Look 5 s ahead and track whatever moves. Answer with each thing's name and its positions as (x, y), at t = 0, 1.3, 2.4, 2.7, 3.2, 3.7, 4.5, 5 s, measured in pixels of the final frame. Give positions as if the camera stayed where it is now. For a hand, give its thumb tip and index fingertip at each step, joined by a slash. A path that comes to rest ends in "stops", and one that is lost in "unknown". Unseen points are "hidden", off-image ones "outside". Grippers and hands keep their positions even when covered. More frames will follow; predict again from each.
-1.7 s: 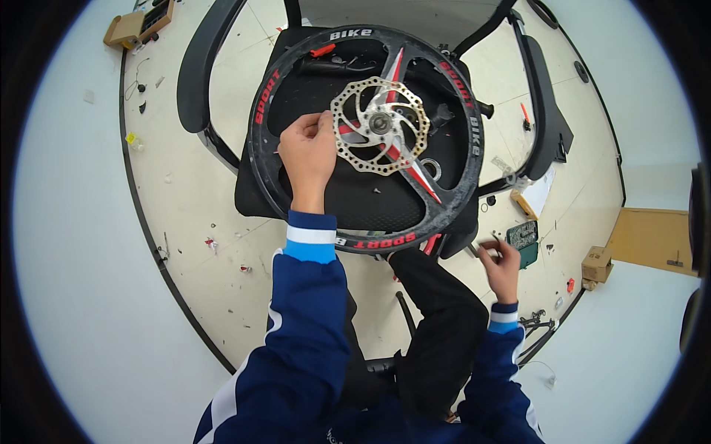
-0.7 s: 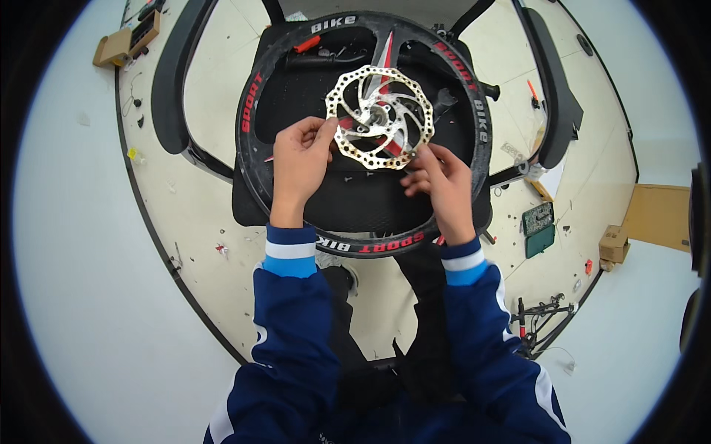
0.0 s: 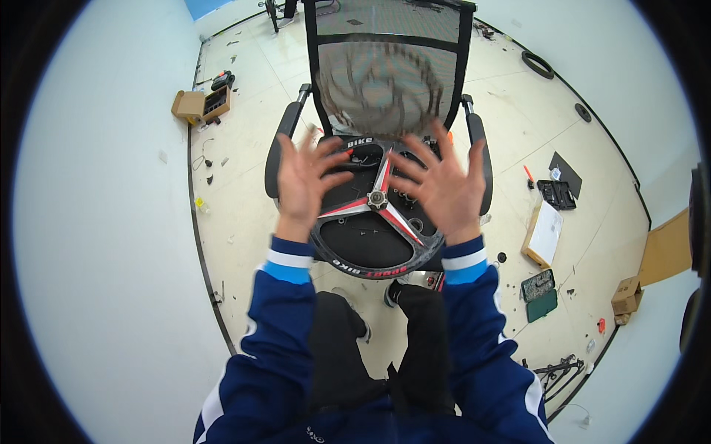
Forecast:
silver brake disc rotor: (378, 89) (377, 197) stops
left hand: (278, 136)/(317, 129) (356, 188)/(354, 179) (362, 238)/(358, 233) (360, 235)/(355, 229) (337, 222)/(334, 217) (348, 205)/(344, 203) stops
right hand: (479, 140)/(428, 123) (401, 196)/(399, 184) (395, 232)/(398, 227) (372, 241)/(375, 234) (362, 235)/(363, 233) (416, 203)/(416, 204) (410, 199)/(412, 203) (410, 199)/(413, 204)

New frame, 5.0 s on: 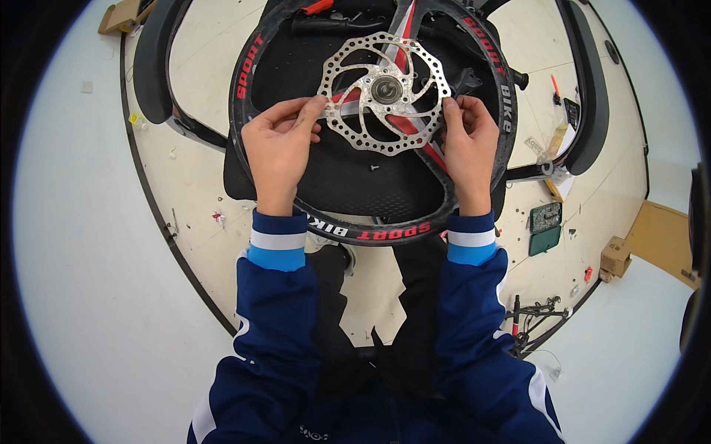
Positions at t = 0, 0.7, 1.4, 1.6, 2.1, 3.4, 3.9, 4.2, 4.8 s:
black hex key: hidden (454, 95) (454, 100) (454, 100) (453, 100) (430, 102) (429, 96) (426, 95) (435, 93)
left hand: (321, 99)/(313, 100) (377, 112)/(370, 98) (336, 98)/(323, 90) (337, 100)/(324, 92) (336, 98)/(325, 90) (393, 124)/(385, 94) (389, 113)/(382, 85) (387, 115)/(378, 86) (391, 115)/(380, 93)
right hand: (446, 99)/(446, 106) (450, 93)/(447, 94) (462, 94)/(456, 98) (460, 93)/(455, 97) (456, 93)/(451, 98) (427, 104)/(428, 97) (416, 103)/(420, 94) (410, 102)/(416, 95) (410, 101)/(419, 92)

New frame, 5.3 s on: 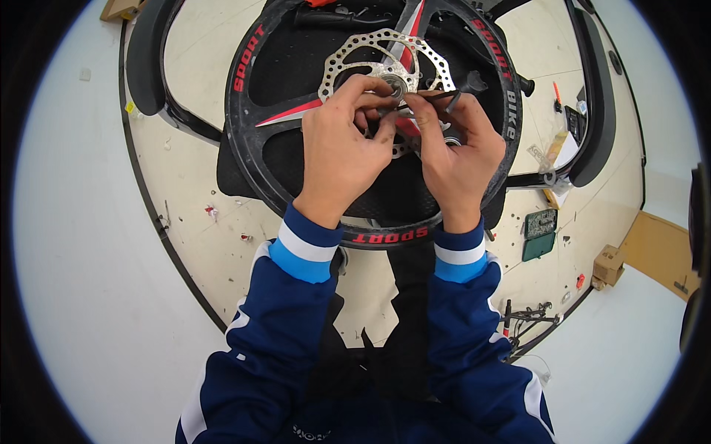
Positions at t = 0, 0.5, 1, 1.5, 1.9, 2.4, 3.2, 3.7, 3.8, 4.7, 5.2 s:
black hex key: (437, 97) (416, 85) (434, 88) (432, 93) (427, 93) (413, 84) (412, 83) (417, 93) (415, 96) (484, 96) (463, 143)
left hand: (394, 118)/(385, 92) (391, 113)/(387, 87) (390, 114)/(389, 95) (393, 114)/(395, 97) (389, 116)/(393, 99) (389, 116)/(390, 101) (394, 109)/(398, 95) (402, 107)/(403, 93) (403, 108)/(405, 95) (340, 112)/(332, 103) (373, 177)/(371, 167)
right hand: (415, 102)/(424, 96) (401, 103)/(412, 90) (406, 101)/(413, 85) (409, 100)/(415, 87) (406, 102)/(411, 83) (409, 99)/(407, 78) (415, 98)/(418, 74) (436, 96)/(403, 58) (448, 91)/(411, 63) (524, 138)/(522, 125) (508, 143)/(501, 132)

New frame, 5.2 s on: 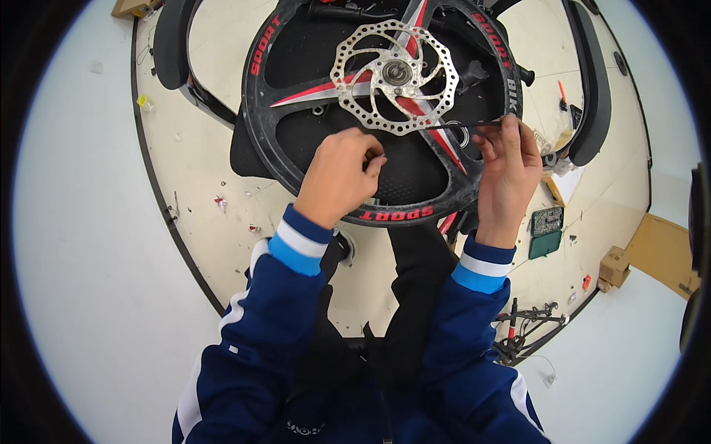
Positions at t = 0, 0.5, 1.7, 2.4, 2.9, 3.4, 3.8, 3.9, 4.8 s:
black hex key: (467, 125) (466, 135) (409, 60) (401, 53) (413, 49) (411, 49) (411, 62) (413, 58) (409, 49)
small rotor bolt: (383, 155) (392, 74) (382, 79) hidden hidden hidden hidden hidden hidden
left hand: (382, 159)/(380, 149) (375, 84)/(384, 73) (384, 88)/(384, 63) (384, 85)/(384, 72) (381, 88)/(377, 75) (382, 91)/(381, 80) (383, 96)/(381, 85) (385, 88)/(383, 77) (386, 84)/(383, 72)
right hand: (509, 124)/(501, 115) (497, 123)/(491, 120) (426, 46)/(433, 37) (391, 60)/(400, 50) (409, 57)/(405, 46) (407, 59)/(408, 44) (405, 65)/(410, 53) (406, 58)/(413, 48) (392, 63)/(393, 52)

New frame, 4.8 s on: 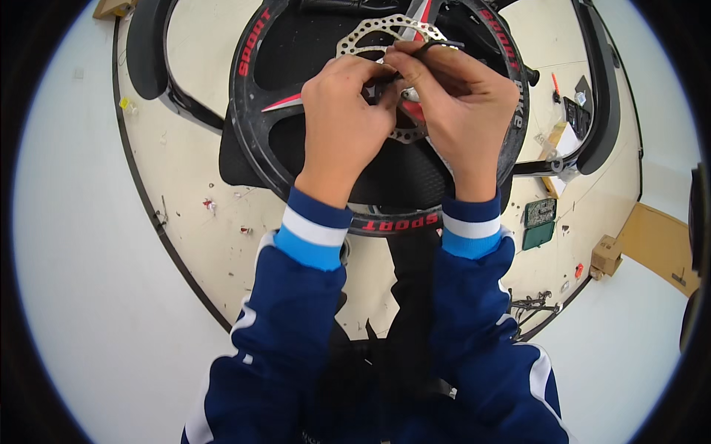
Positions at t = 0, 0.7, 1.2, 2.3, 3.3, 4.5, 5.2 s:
silver brake disc rotor: (397, 78) (397, 78) (397, 78) (397, 78) (397, 78) (404, 74) (412, 42)
black three-spoke bike wheel: (380, 93) (380, 93) (380, 93) (380, 93) (380, 93) (380, 93) (393, 71)
black hex key: (424, 49) (428, 44) (423, 46) (410, 40) (420, 61) (422, 67) hidden
left hand: (393, 85)/(390, 72) (394, 83)/(390, 66) (393, 82)/(395, 65) (383, 79)/(397, 63) (396, 77)/(391, 58) (341, 66)/(335, 75) (352, 27)/(344, 46)
right hand: (405, 63)/(406, 51) (412, 63)/(420, 50) (411, 62)/(411, 44) (413, 57)/(412, 28) (406, 59)/(396, 44) (460, 48)/(455, 33) (463, 56)/(463, 62)

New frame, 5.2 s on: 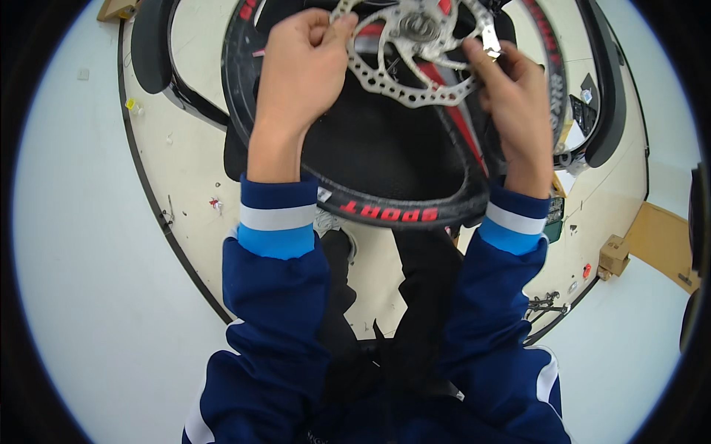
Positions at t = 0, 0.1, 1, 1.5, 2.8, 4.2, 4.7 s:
silver brake disc rotor: (416, 33) (432, 28) (479, 9) outside (472, 7) outside outside
black three-spoke bike wheel: (398, 64) (404, 49) (423, 20) (398, 9) (416, 24) (390, 17) outside
left hand: (355, 21)/(347, 40) (356, 4)/(349, 15) outside outside outside outside (493, 12)/(486, 9)
right hand: (467, 48)/(467, 55) (482, 36)/(485, 36) (530, 52)/(538, 52) (395, 84)/(409, 69) (392, 69)/(408, 60) (403, 68)/(410, 58) (411, 57)/(418, 48)

